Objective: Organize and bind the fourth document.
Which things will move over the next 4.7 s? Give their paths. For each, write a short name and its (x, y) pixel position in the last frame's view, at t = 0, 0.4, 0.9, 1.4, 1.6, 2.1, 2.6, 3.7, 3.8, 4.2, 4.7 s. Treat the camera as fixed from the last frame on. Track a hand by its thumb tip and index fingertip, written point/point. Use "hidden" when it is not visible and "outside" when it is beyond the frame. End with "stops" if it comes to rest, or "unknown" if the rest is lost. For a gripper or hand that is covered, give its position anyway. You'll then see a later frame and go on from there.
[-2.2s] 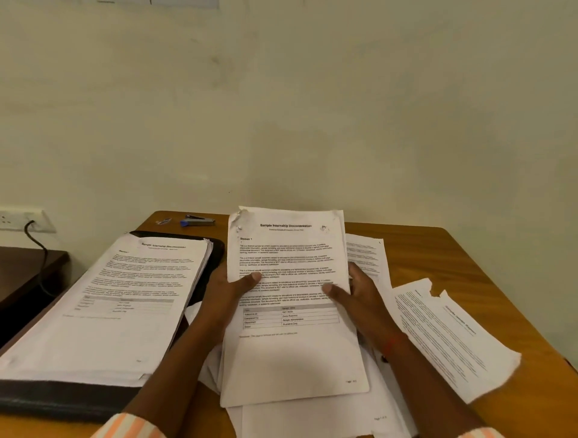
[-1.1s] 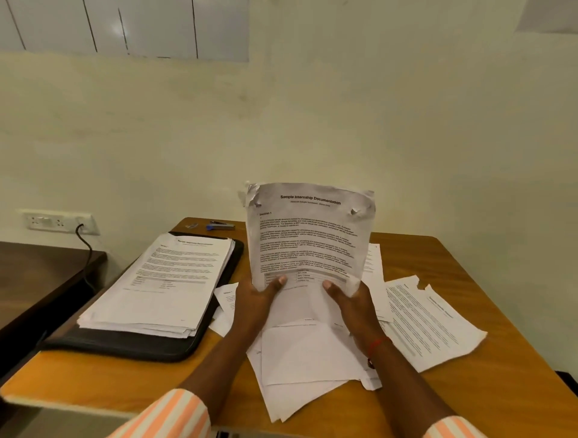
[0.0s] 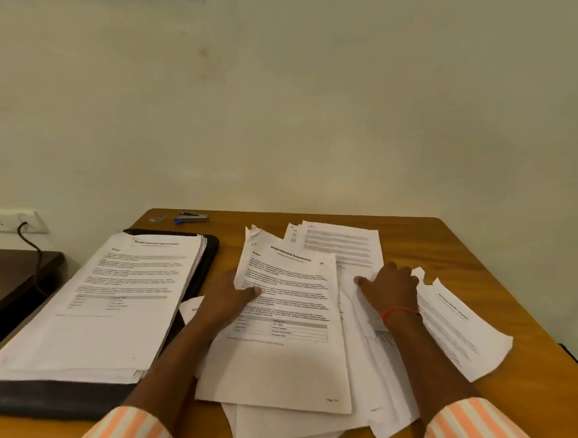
stack of printed pages with title sheet: (282, 321) (283, 323) (283, 319) (282, 319) (282, 319) (292, 304) (306, 304) (289, 306) stops
printed sheet with ragged corner: (347, 262) (351, 266) (371, 268) (370, 269) (372, 271) (239, 241) (245, 239) hidden hidden hidden hidden
titled sheet with torn notch: (456, 330) (456, 330) (456, 330) (456, 330) (456, 330) (456, 330) (456, 330) (456, 330) (456, 330) (425, 337) (432, 312)
left hand: (262, 288)/(258, 275) (263, 286)/(256, 274) (262, 285)/(255, 275) (263, 285)/(256, 275) (263, 285)/(258, 277) (263, 268)/(256, 256) (241, 258)/(244, 260) (262, 268)/(257, 256) (262, 269)/(257, 257) (262, 270)/(260, 262) (263, 269)/(259, 261)
right hand: (356, 276)/(386, 273) (360, 279)/(383, 269) (400, 276)/(403, 272) (395, 277)/(398, 274) (394, 278)/(397, 274) (322, 268)/(329, 257) (344, 273)/(341, 258) (375, 261)/(383, 264) (410, 280)/(426, 278) (419, 298)/(452, 295) (450, 263)/(453, 265)

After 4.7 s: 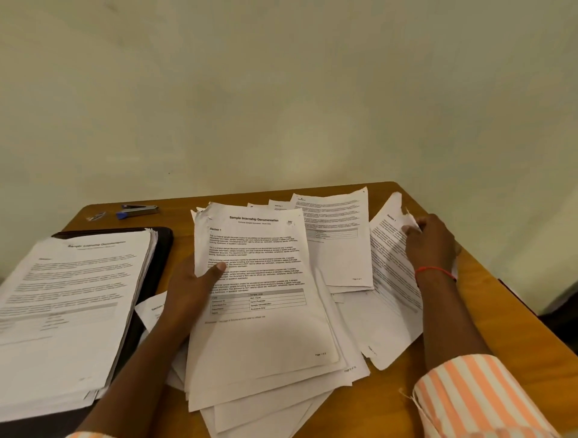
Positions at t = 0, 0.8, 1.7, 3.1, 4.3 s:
stack of printed pages with title sheet: (256, 292) (232, 294) (234, 300) (254, 294) (259, 322)
printed sheet with text and table: hidden hidden (307, 270) (228, 140) (287, 219)
left hand: (223, 258)/(218, 250) (200, 260)/(196, 250) (198, 272)/(190, 265) (211, 262)/(209, 243) (232, 277)/(232, 267)
right hand: (408, 225)/(410, 226) (310, 242)/(324, 222) (276, 225)/(276, 227) (251, 87)/(251, 64) (316, 237)/(315, 232)

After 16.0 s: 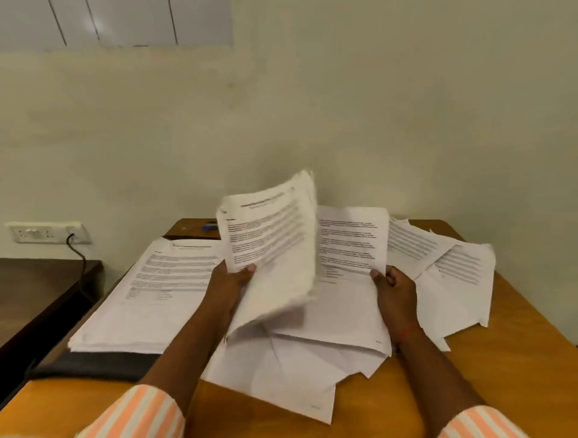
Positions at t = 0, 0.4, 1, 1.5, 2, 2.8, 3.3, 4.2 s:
stack of printed pages with title sheet: (269, 251) (309, 298) (308, 291) (313, 273) (312, 277) (311, 278) (314, 280) (314, 272)
printed section sheet: (348, 275) (373, 253) (371, 280) (372, 231) hidden hidden hidden hidden
left hand: (254, 266)/(252, 255) (282, 284)/(275, 265) (280, 275)/(273, 256) (272, 260)/(263, 242) (270, 235)/(250, 213) (261, 261)/(253, 255) (270, 269)/(255, 257) (285, 292)/(260, 270)
right hand: (373, 270)/(368, 274) (383, 263)/(378, 263) (363, 270)/(358, 278) (354, 258)/(353, 245) (348, 240)/(368, 216) (335, 276)/(341, 260) (346, 283)/(353, 267) (332, 302)/(347, 283)

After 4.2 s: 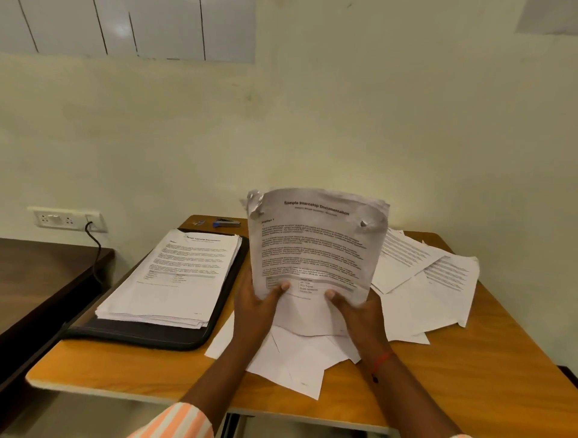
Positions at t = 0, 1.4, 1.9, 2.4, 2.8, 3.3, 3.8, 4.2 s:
stack of printed pages with title sheet: (313, 264) (319, 292) (293, 316) (277, 307) (268, 308) (264, 302) (268, 305) (270, 305)
small blue stapler: (226, 223) (226, 223) (226, 223) (226, 223) (226, 223) (222, 222) (243, 211) (246, 236)
left hand: (287, 279)/(267, 259) (296, 317)/(287, 295) (255, 240)/(255, 247) (244, 238)/(243, 238) (232, 241)/(231, 246) (231, 246)/(229, 250) (231, 241)/(230, 247) (235, 240)/(232, 249)
right hand: (328, 291)/(341, 276) (350, 256)/(349, 247) (320, 285)/(319, 270) (312, 255)/(318, 256) (255, 223)/(260, 219) (224, 228)/(228, 216) (247, 217)/(247, 213) (243, 244)/(241, 232)

